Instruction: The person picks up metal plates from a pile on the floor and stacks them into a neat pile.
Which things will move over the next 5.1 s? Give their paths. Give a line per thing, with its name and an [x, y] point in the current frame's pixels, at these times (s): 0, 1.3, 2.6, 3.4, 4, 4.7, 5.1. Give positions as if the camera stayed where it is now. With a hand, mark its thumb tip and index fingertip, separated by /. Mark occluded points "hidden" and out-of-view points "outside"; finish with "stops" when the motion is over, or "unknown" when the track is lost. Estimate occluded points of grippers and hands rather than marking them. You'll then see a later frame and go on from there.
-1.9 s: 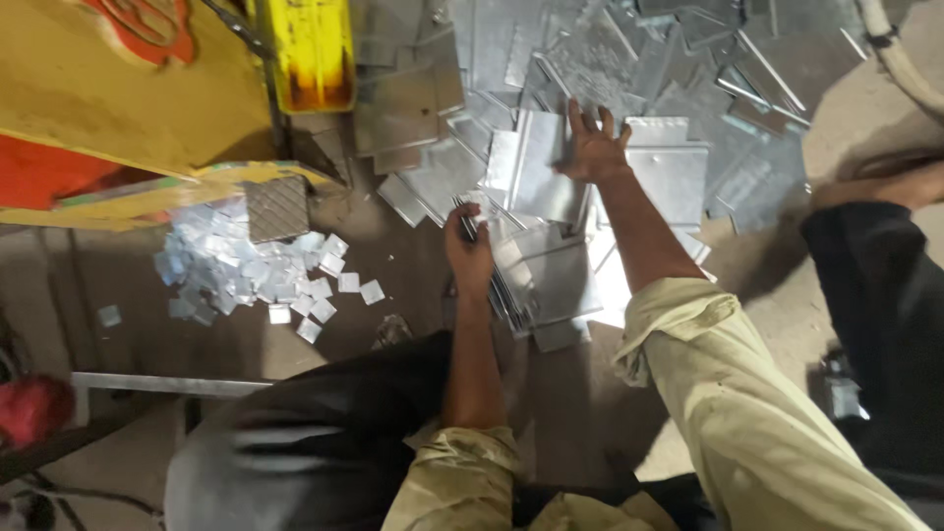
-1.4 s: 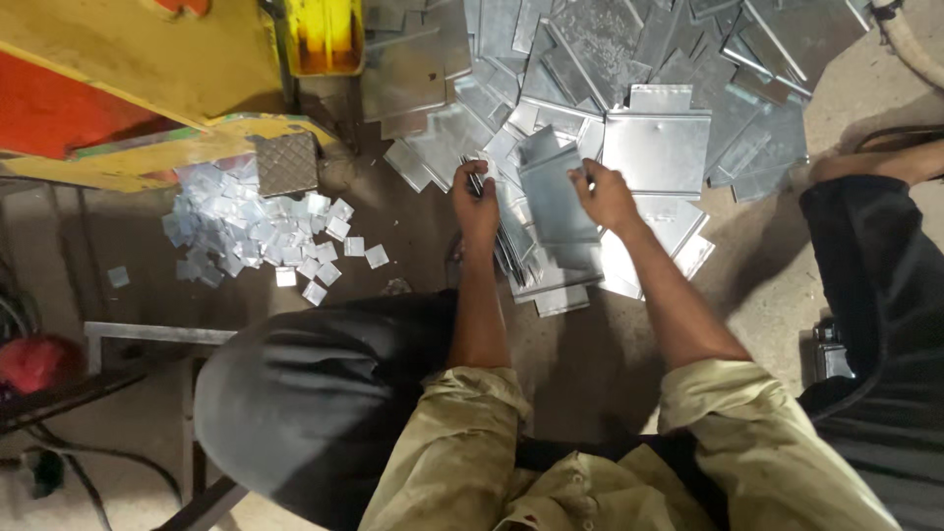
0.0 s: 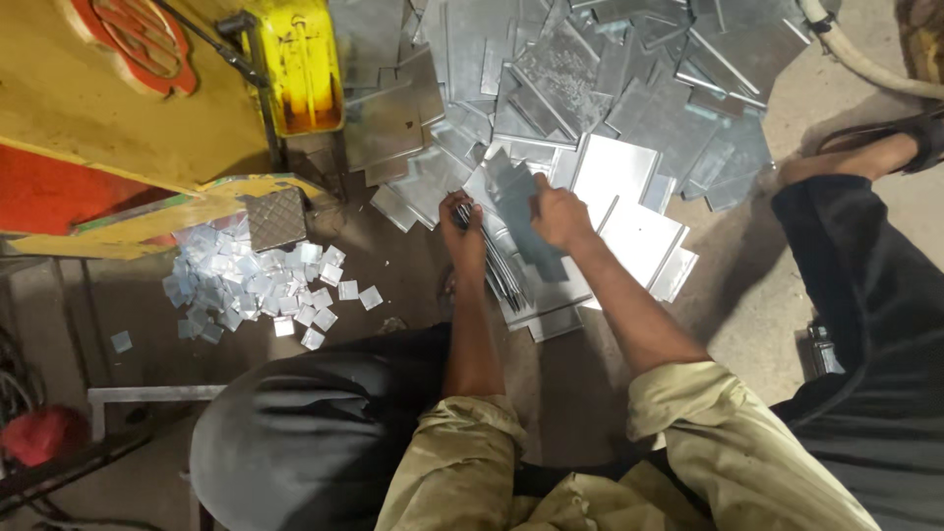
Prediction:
stack of metal plates: [491, 258] [467, 225] [489, 243] [500, 261] [507, 255] [517, 236] [588, 218]
notched metal plate with a dark spot: [381, 125] [387, 112] [596, 159] [541, 235] hidden hidden hidden
left hand: [480, 207]/[462, 194] [481, 217]/[470, 204] [486, 212]/[460, 192] [498, 212]/[481, 205] [457, 208]/[453, 194] [461, 162]/[483, 175] [538, 132]/[527, 157]
right hand: [534, 204]/[540, 182] [434, 133]/[443, 122] [626, 195]/[628, 201] [572, 271]/[585, 273] [525, 319]/[534, 267] [527, 298]/[534, 278] [638, 245]/[645, 236]

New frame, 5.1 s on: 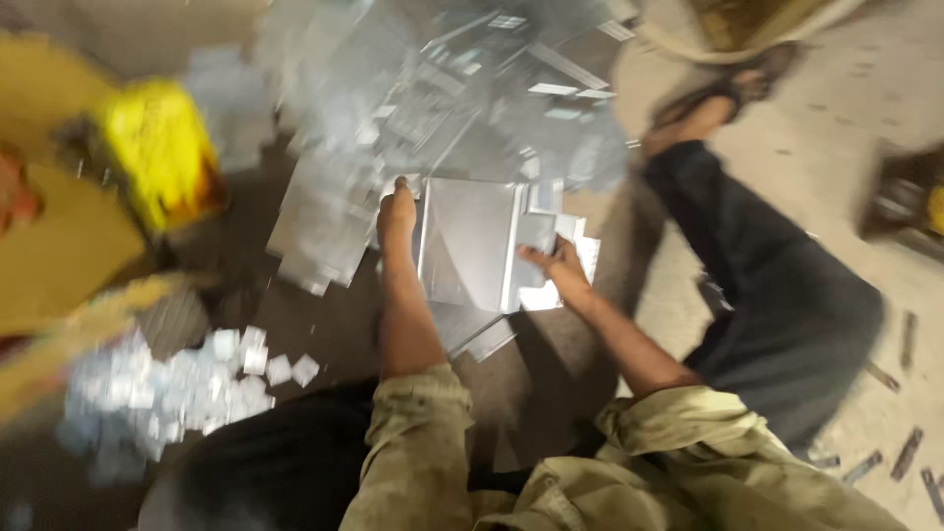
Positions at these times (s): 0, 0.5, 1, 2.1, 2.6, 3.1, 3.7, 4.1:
stack of metal plates: [469, 243] [912, 231] outside [730, 360] [750, 362] [745, 299] stops
left hand: [401, 176]/[404, 199] [936, 130]/[916, 86] unknown
right hand: [524, 252]/[532, 239] outside outside [800, 398]/[779, 407] [766, 429]/[839, 391] [768, 404]/[844, 357] [682, 216]/[663, 152] unknown

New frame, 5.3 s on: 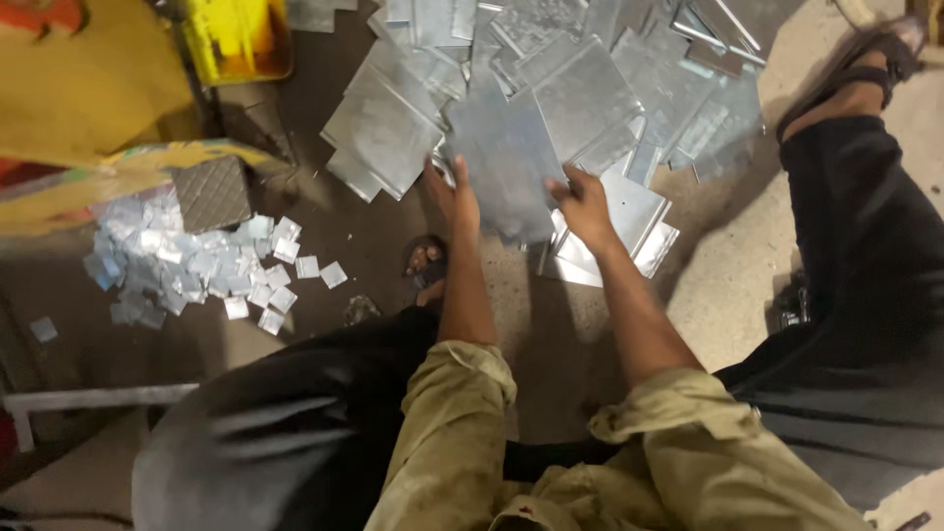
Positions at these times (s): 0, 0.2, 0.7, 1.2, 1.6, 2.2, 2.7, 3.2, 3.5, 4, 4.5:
notched metal plate: [587, 100] [587, 100] [562, 110] [496, 133] hidden hidden hidden hidden hidden hidden hidden
small bundle of metal plates: hidden [481, 160] [452, 143] [462, 157] [466, 151] [471, 160] [464, 152] [476, 159] [477, 162] [483, 157] [470, 152]
notched metal plate with a small dot: [619, 221] [619, 221] [619, 221] [619, 221] [605, 227] [558, 175] [486, 166] hidden hidden hidden hidden
notched metal plate: hidden hidden hidden [602, 124] [602, 124] [602, 124] [602, 124] [582, 174] [571, 131] [518, 146] hidden
left hand: [459, 160]/[435, 155] [477, 131]/[440, 104] [457, 138]/[418, 96] [457, 130]/[424, 92] [463, 122]/[435, 96] [449, 115]/[444, 101] [448, 117]/[438, 101] [462, 118]/[450, 103] [459, 120]/[454, 105] [467, 118]/[456, 100] [462, 111]/[455, 96]
right hand: [546, 185]/[549, 181] [511, 156]/[511, 145] [596, 106]/[631, 75] [524, 127]/[531, 112] [620, 175]/[643, 156] [589, 149]/[593, 148] [507, 118]/[502, 117] [594, 163]/[613, 129] [585, 129]/[596, 124] [529, 130]/[520, 134] [578, 245]/[595, 194]

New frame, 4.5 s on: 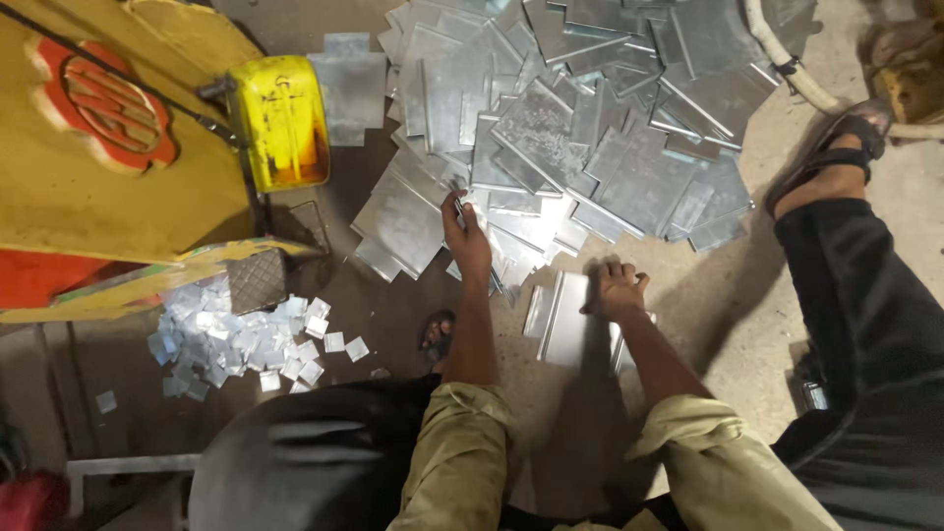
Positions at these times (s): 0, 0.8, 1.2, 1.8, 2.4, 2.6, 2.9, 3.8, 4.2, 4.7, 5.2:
small bundle of metal plates: [475, 239] [484, 241] [486, 235] hidden hidden hidden hidden [483, 259] [482, 259] [480, 269] [486, 266]
notched metal plate: [578, 322] [500, 218] hidden hidden hidden hidden hidden hidden hidden hidden hidden
speckled notched metal plate: [543, 133] [543, 133] [543, 133] hidden hidden hidden hidden [537, 154] [545, 189] [532, 230] hidden
left hand: [467, 206]/[461, 194] [470, 206]/[464, 195] [485, 216]/[469, 200] [545, 213]/[525, 187] [548, 231]/[533, 201] [550, 235]/[535, 203] [551, 247]/[539, 214] [485, 251]/[466, 221] [480, 250]/[464, 221] [477, 252]/[465, 231] [477, 237]/[457, 220]
right hand: [583, 317]/[595, 270] [530, 203]/[532, 196] [507, 231]/[502, 230] [572, 270]/[574, 258] [542, 169]/[541, 150] [529, 132]/[532, 111] unknown

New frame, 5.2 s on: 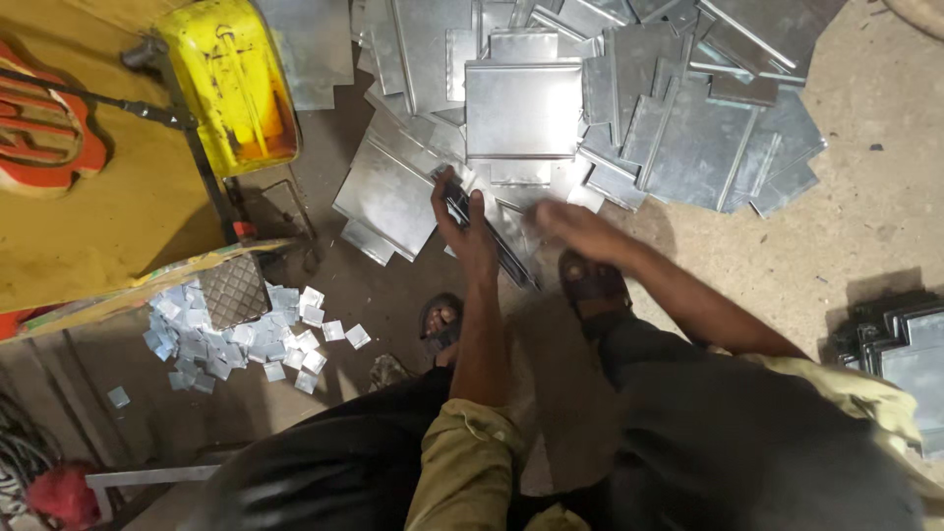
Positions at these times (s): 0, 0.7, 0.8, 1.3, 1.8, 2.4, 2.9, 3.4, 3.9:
notched metal plate: [522, 111] [499, 94] [512, 100] [537, 204] hidden hidden hidden hidden hidden
notched metal plate: [696, 148] [696, 148] [696, 148] [696, 148] [696, 148] [651, 176] [609, 187] [510, 212] hidden
notched metal plate: [776, 155] [776, 155] [776, 155] [776, 155] [776, 155] [776, 155] [776, 155] [776, 155] [746, 151]
right hand: [542, 221]/[535, 215] [535, 123]/[546, 105] [553, 139]/[564, 115] [529, 237]/[532, 209] [685, 147]/[744, 104] [681, 176]/[725, 148] [634, 181]/[644, 159] [513, 193]/[515, 179] [771, 159]/[832, 137]

